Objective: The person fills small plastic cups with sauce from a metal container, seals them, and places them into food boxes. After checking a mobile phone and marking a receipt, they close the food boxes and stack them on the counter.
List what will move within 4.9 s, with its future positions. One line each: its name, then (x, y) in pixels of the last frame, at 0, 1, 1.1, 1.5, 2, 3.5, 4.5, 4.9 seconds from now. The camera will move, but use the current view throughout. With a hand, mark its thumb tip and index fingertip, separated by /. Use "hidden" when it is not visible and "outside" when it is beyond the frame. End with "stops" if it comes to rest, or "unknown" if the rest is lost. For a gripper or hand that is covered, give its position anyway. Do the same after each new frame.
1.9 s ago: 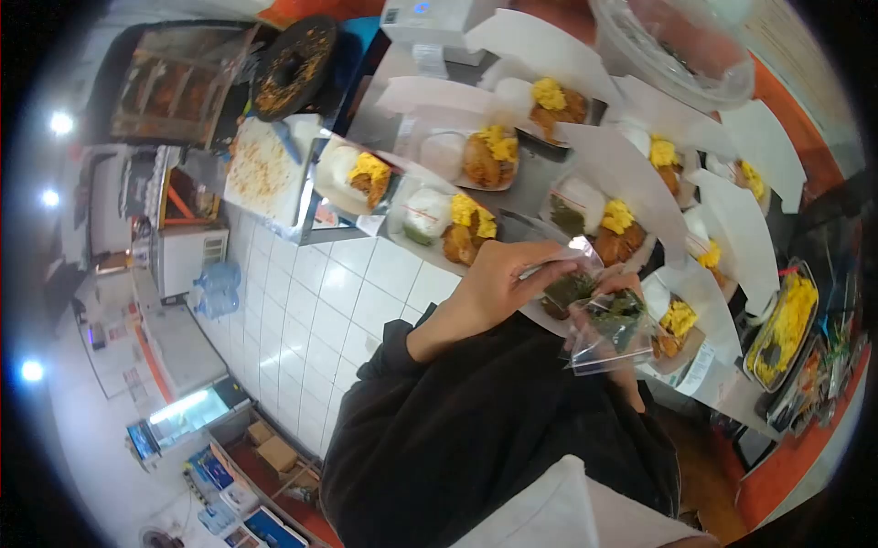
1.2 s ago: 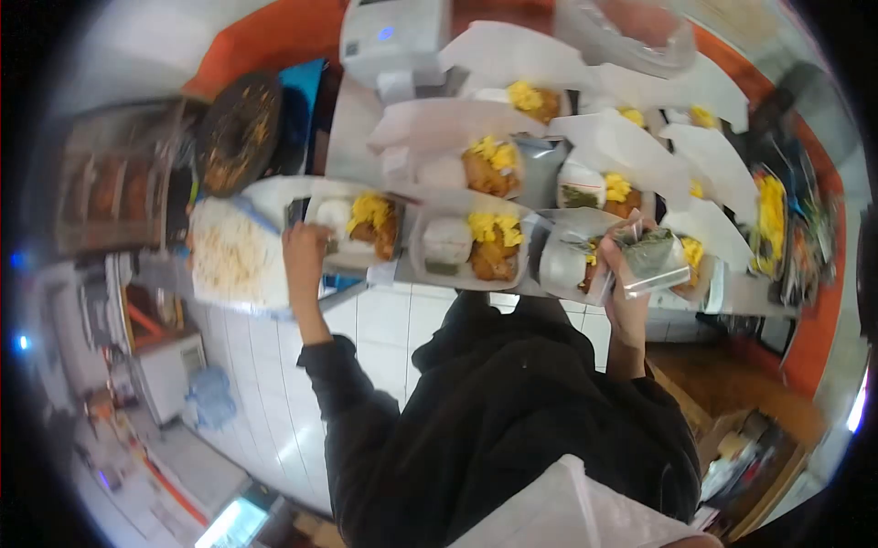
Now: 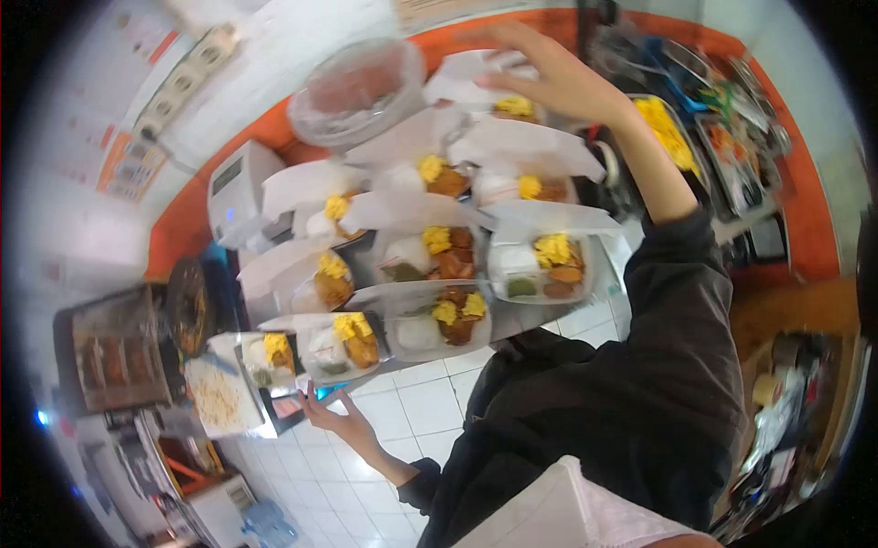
dark translucent food cover: hidden (630, 20) (630, 20) (630, 20) (631, 15) (649, 169) (655, 156) (655, 156)
small clear zip bag: hidden hidden (734, 177) (738, 187) (748, 181) (755, 187) (782, 188) (783, 170)
left hand: (339, 387)/(310, 381) (689, 232)/(693, 222) (717, 220)/(720, 211) (752, 188)/(753, 186) (746, 91)/(747, 83) (709, 244)/(718, 221) (778, 184)/(776, 182) (783, 180)/(782, 179)
right hand: (483, 81)/(466, 27) (743, 195)/(740, 187) (738, 191)/(736, 185) (737, 187)/(741, 184) (747, 175)/(750, 187) (758, 171)/(756, 182) (786, 180)/(782, 179) (792, 173)/(789, 177)

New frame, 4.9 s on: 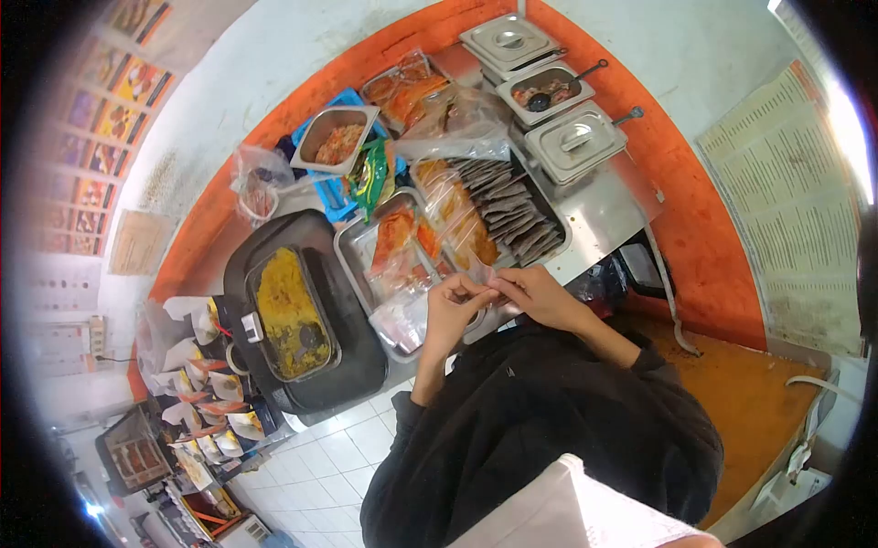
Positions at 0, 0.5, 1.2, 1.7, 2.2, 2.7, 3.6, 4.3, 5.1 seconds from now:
small clear zip bag: (480, 274) (510, 189) (479, 204) (421, 208) (422, 202) (421, 187) (442, 60) (461, 49) (478, 53)
steel pan lid: (576, 141) (576, 141) (574, 152) (545, 109) (529, 106) stops
steel pan lid: (509, 41) (509, 41) (509, 41) (509, 41) (506, 45) (546, 122) (552, 115) stops
left hand: (491, 289)/(482, 291) (513, 210)/(507, 220) (499, 210)/(472, 178) (441, 209)/(408, 191) (439, 201)/(413, 189) (401, 186)/(412, 171) (459, 56)/(442, 47) (481, 46)/(457, 36) (496, 57)/(473, 45)
right hand: (495, 281)/(495, 286) (527, 194)/(534, 187) (575, 136)/(567, 124) (556, 88)/(544, 81) (509, 42)/(499, 39) (546, 120)/(529, 112) (541, 46)/(539, 45) (531, 49)/(530, 54) (548, 44)/(544, 48)

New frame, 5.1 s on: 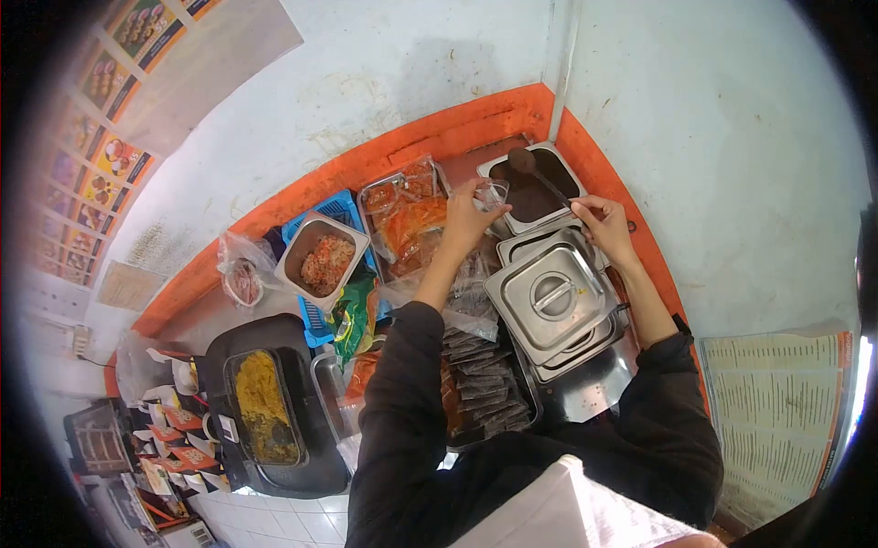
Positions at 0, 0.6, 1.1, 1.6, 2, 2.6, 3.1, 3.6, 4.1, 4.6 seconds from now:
small clear zip bag: (491, 196) (492, 197) (491, 197) (491, 196) (496, 271) (515, 375) (325, 505) (242, 511) (213, 476) hidden
small black ladle: (543, 179) (528, 193) (524, 198) (542, 197) hidden hidden hidden hidden hidden hidden
left hand: (510, 206)/(487, 181) (510, 204)/(490, 179) (509, 204)/(492, 181) (508, 206)/(486, 180) (493, 280)/(485, 256) (516, 393)/(514, 389) (293, 533)/(283, 530) (225, 521)/(229, 527) (264, 547)/outside (304, 483)/(317, 482)
right hand: (574, 204)/(569, 204) (560, 216)/(559, 207) (567, 224)/(555, 207) (563, 200)/(562, 191) (539, 283)/(540, 272) (558, 401)/(560, 388) (322, 510)/(317, 508) (229, 513)/(230, 510) (204, 484)/(200, 472) (315, 466)/(315, 459)

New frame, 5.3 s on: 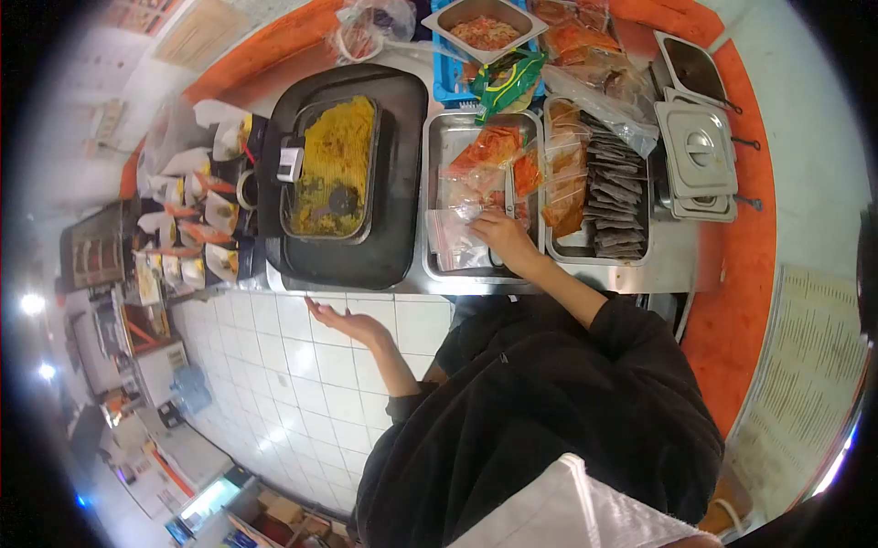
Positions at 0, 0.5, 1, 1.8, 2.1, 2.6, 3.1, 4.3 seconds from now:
small clear zip bag: (464, 223) (477, 217) (473, 228) (459, 217) (461, 222) (455, 225) (411, 247) (462, 263)
left hand: (322, 304)/(310, 293) (477, 231)/(465, 196) (452, 235)/(441, 207) (428, 254)/(418, 212) (431, 265)/(422, 202) (430, 251)/(431, 211) (383, 260)/(376, 220) (469, 267)/(476, 237)
right hand: (475, 234)/(473, 225) (493, 223)/(495, 220) (486, 216)/(484, 209) (492, 220)/(495, 205) (483, 219)/(489, 207) (487, 225)/(492, 218) (443, 250)/(442, 241) (462, 276)/(475, 270)

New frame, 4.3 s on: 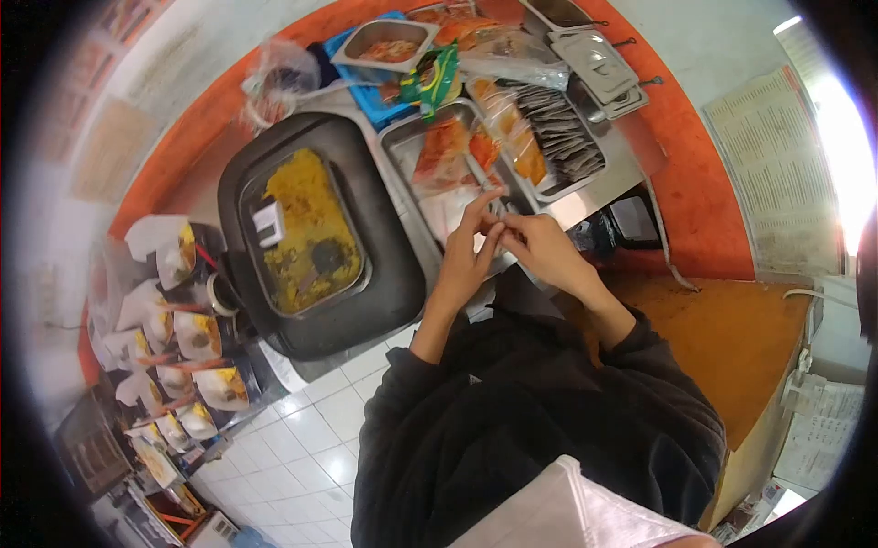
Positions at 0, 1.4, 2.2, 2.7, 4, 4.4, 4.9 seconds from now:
small clear zip bag: (495, 222) (583, 55) outside outside (560, 0) stops
small black ladle: hidden (605, 0) (566, 7) (563, 4) outside stops
left hand: (502, 223)/(499, 188) (583, 80)/(591, 38) outside outside (574, 7)/outside stops
right hand: (503, 232)/(507, 224) (590, 69)/(589, 52) (569, 18)/(568, 16) (579, 19)/(574, 20) (609, 16)/(605, 14) stops

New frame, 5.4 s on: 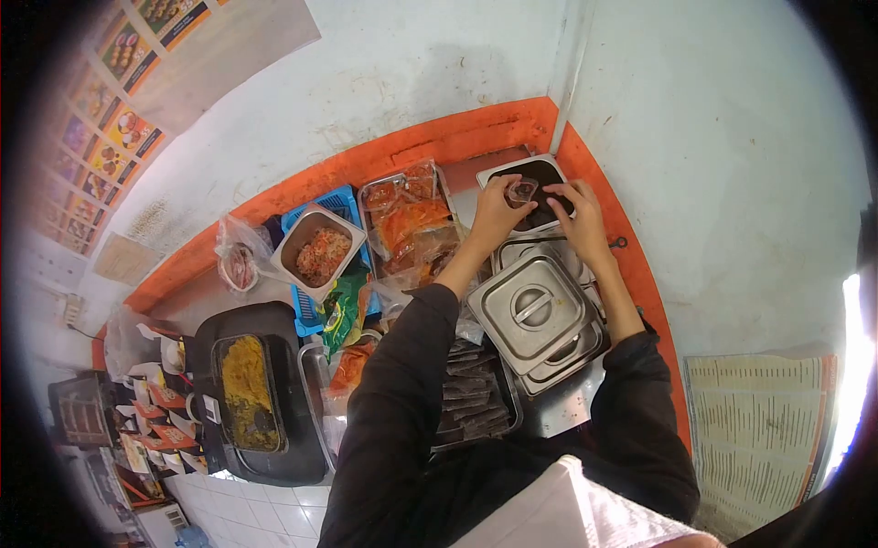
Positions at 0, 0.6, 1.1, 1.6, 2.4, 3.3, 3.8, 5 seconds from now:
small clear zip bag: (521, 192) (525, 191) (527, 191) (522, 199) (514, 207) (520, 210) (527, 212) (526, 196)
left hand: (534, 203)/(517, 173) (534, 204)/(519, 174) (515, 189)/(512, 176) (507, 193)/(504, 188) (510, 201)/(504, 196) (507, 203)/(505, 195) (515, 204)/(512, 196) (475, 221)/(456, 189)
right hand: (555, 197)/(554, 187) (541, 196)/(541, 189) (548, 188)/(546, 183) (544, 187)/(544, 183) (523, 198)/(526, 191) (538, 205)/(543, 192) (544, 208)/(548, 202) (543, 195)/(547, 190)

